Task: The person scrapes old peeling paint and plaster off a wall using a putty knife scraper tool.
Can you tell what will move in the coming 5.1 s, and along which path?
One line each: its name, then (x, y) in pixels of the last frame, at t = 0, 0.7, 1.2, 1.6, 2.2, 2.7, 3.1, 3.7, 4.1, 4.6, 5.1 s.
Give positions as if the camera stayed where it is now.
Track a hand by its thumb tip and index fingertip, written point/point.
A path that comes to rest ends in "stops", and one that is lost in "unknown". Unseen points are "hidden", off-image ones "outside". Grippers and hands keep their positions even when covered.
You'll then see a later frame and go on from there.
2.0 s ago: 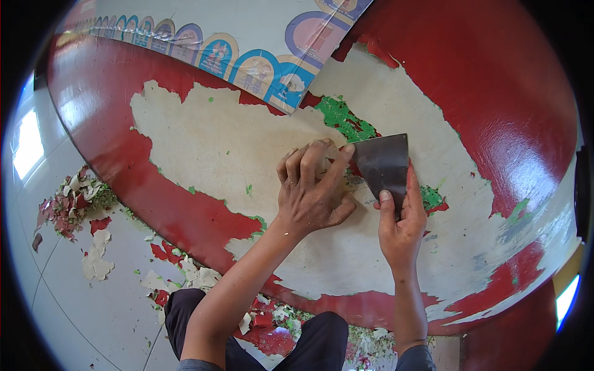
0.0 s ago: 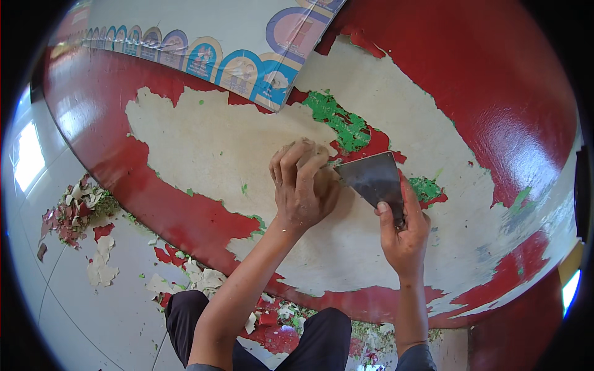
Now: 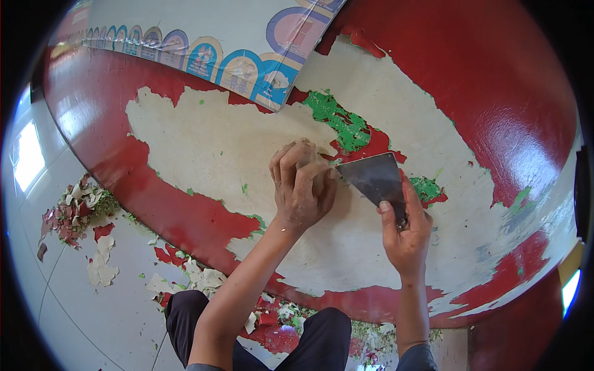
metal putty knife scraper: (380, 185) (400, 167) (383, 152) (382, 157) (381, 165) (381, 153) (378, 154) (383, 167) (388, 171) (383, 145) (375, 145)
left hand: (331, 173)/(320, 156) (335, 176)/(329, 161) (340, 180)/(341, 145) (338, 181)/(340, 152) (333, 186)/(339, 163) (331, 187)/(337, 155) (332, 185)/(340, 155) (332, 188)/(345, 171) (336, 193)/(348, 182) (344, 181)/(328, 151) (346, 161)/(314, 140)
right hand: (386, 203)/(397, 173) (409, 190)/(416, 158) (396, 177)/(403, 143) (394, 180)/(399, 149) (396, 183)/(400, 152) (403, 172)/(403, 141) (397, 175)/(396, 143) (402, 186)/(402, 155) (406, 191)/(404, 160) (417, 156)/(399, 127) (408, 153)/(389, 126)

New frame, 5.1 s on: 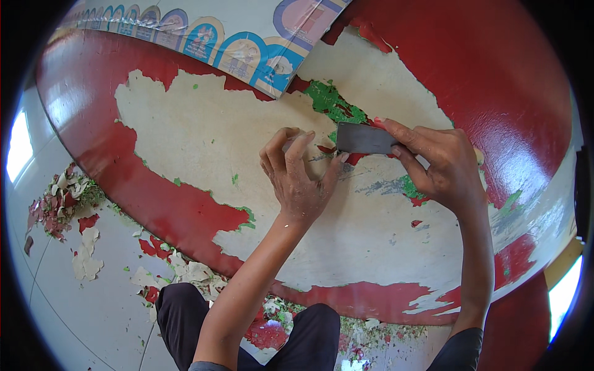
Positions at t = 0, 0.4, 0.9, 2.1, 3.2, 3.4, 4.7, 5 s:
metal putty knife scraper: (370, 140) (377, 155) (382, 168) (391, 92) (390, 121) (377, 181) stops
left hand: (339, 155)/(308, 132) (343, 167)/(323, 137) (360, 185)/(337, 145) (328, 158)/(334, 149) (314, 165)/(307, 127) (324, 179)/(326, 142) (323, 186)/(323, 154) (322, 187)/(325, 155)
right hand: (403, 150)/(386, 122) (405, 163)/(387, 136) (410, 176)/(393, 147) (411, 112)/(407, 77) (400, 152)/(411, 128) (373, 203)/(392, 178) (370, 202)/(392, 175) (374, 199)/(397, 174)

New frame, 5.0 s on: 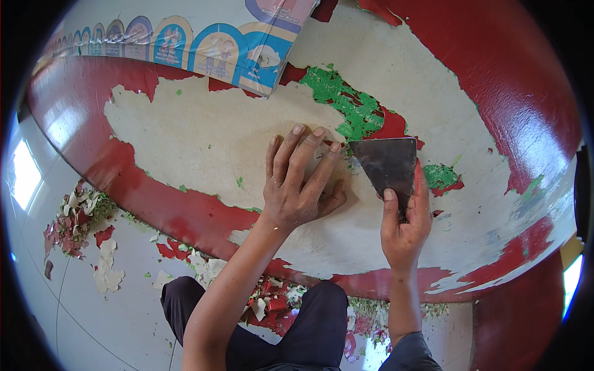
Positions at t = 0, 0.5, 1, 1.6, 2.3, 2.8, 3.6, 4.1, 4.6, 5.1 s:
metal putty knife scraper: (390, 170) (381, 173) (389, 177) (377, 174) (368, 189) (401, 210) (384, 209) (376, 205) (369, 208) (365, 204)
left hand: (334, 180)/(333, 146) (333, 180)/(336, 152) (325, 179)/(322, 147) (329, 180)/(335, 150) (325, 185)/(319, 167) (323, 179)/(330, 159) (348, 169)/(349, 151) (342, 161)/(344, 154) (328, 154)/(330, 149) (315, 151)/(307, 129)
right hand: (390, 191)/(414, 163) (382, 194)/(402, 165) (386, 198)/(411, 170) (375, 197)/(397, 167) (367, 209)/(386, 178) (407, 230)/(419, 201) (381, 224)/(395, 199) (373, 222)/(387, 198) (369, 225)/(385, 201) (366, 225)/(379, 200)

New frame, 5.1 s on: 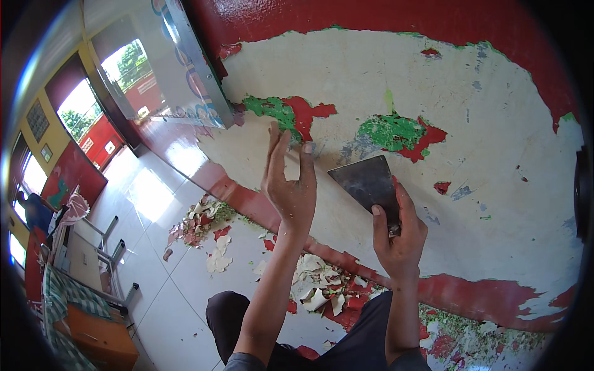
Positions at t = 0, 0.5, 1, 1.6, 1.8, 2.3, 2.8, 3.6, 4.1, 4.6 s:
metal putty knife scraper: (370, 186) (361, 191) (362, 192) (373, 187) (379, 187) (393, 186) (397, 184) (395, 183) (385, 181) (384, 183)
left hand: (301, 146)/(288, 132) (299, 147)/(296, 137) (298, 144)/(295, 138) (304, 144)/(300, 133) (308, 150)/(303, 133) (320, 143)/(314, 137) (317, 141)/(314, 133) (320, 142)/(310, 149) (317, 133)/(320, 149) (303, 128)/(312, 150)
right hand: (376, 210)/(390, 181) (371, 210)/(381, 182) (374, 212)/(382, 182) (379, 209)/(390, 181) (382, 210)/(396, 182) (391, 209)/(407, 181) (392, 207)/(410, 180) (392, 205)/(410, 180) (386, 203)/(402, 181) (384, 206)/(397, 183)

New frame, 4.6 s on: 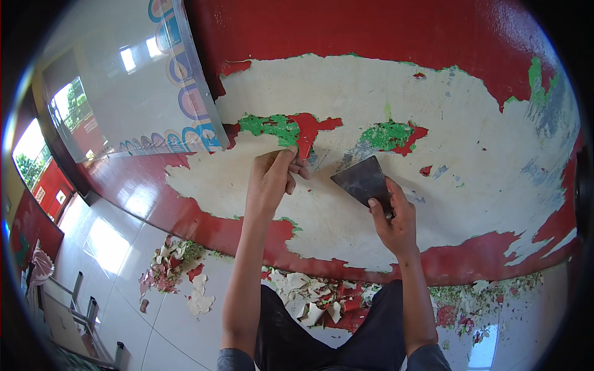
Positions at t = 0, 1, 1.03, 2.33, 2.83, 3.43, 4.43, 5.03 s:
metal putty knife scraper: (367, 184) (364, 181) (364, 181) (366, 185) (302, 161) (299, 149) stops
left hand: (294, 145)/(302, 165) (287, 201)/(280, 200) (289, 213)/(281, 210) (285, 154)/(281, 134) (287, 169)/(276, 132) (302, 158)/(290, 117) (312, 166)/(298, 120) (310, 164)/(284, 114)
right hand: (371, 202)/(378, 180) (371, 200)/(378, 177) (371, 201)/(378, 178) (371, 203)/(377, 175) (315, 184)/(322, 145) (309, 174)/(317, 141) stops

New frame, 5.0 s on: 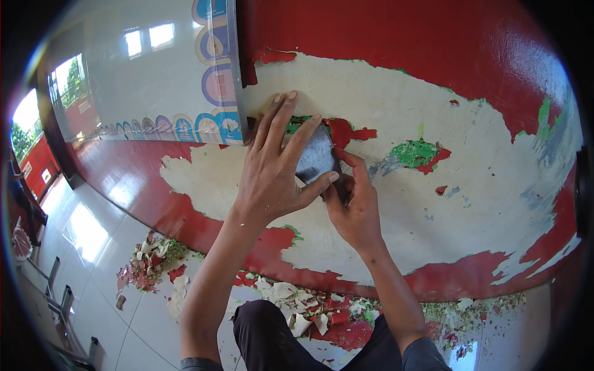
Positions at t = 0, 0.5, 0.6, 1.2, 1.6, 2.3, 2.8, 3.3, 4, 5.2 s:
metal putty knife scraper: (318, 158) (320, 158) (319, 158) (318, 154) (321, 155) (328, 204) (327, 206) (329, 207) (433, 146) (403, 121)
right hand: (328, 184)/(337, 152) (332, 181)/(339, 149) (331, 181)/(338, 148) (330, 183)/(340, 150) (333, 186)/(340, 155) (333, 215)/(335, 187) (330, 215)/(328, 187) (329, 214)/(327, 189) (437, 165)/(450, 131) (413, 146)/(423, 109)

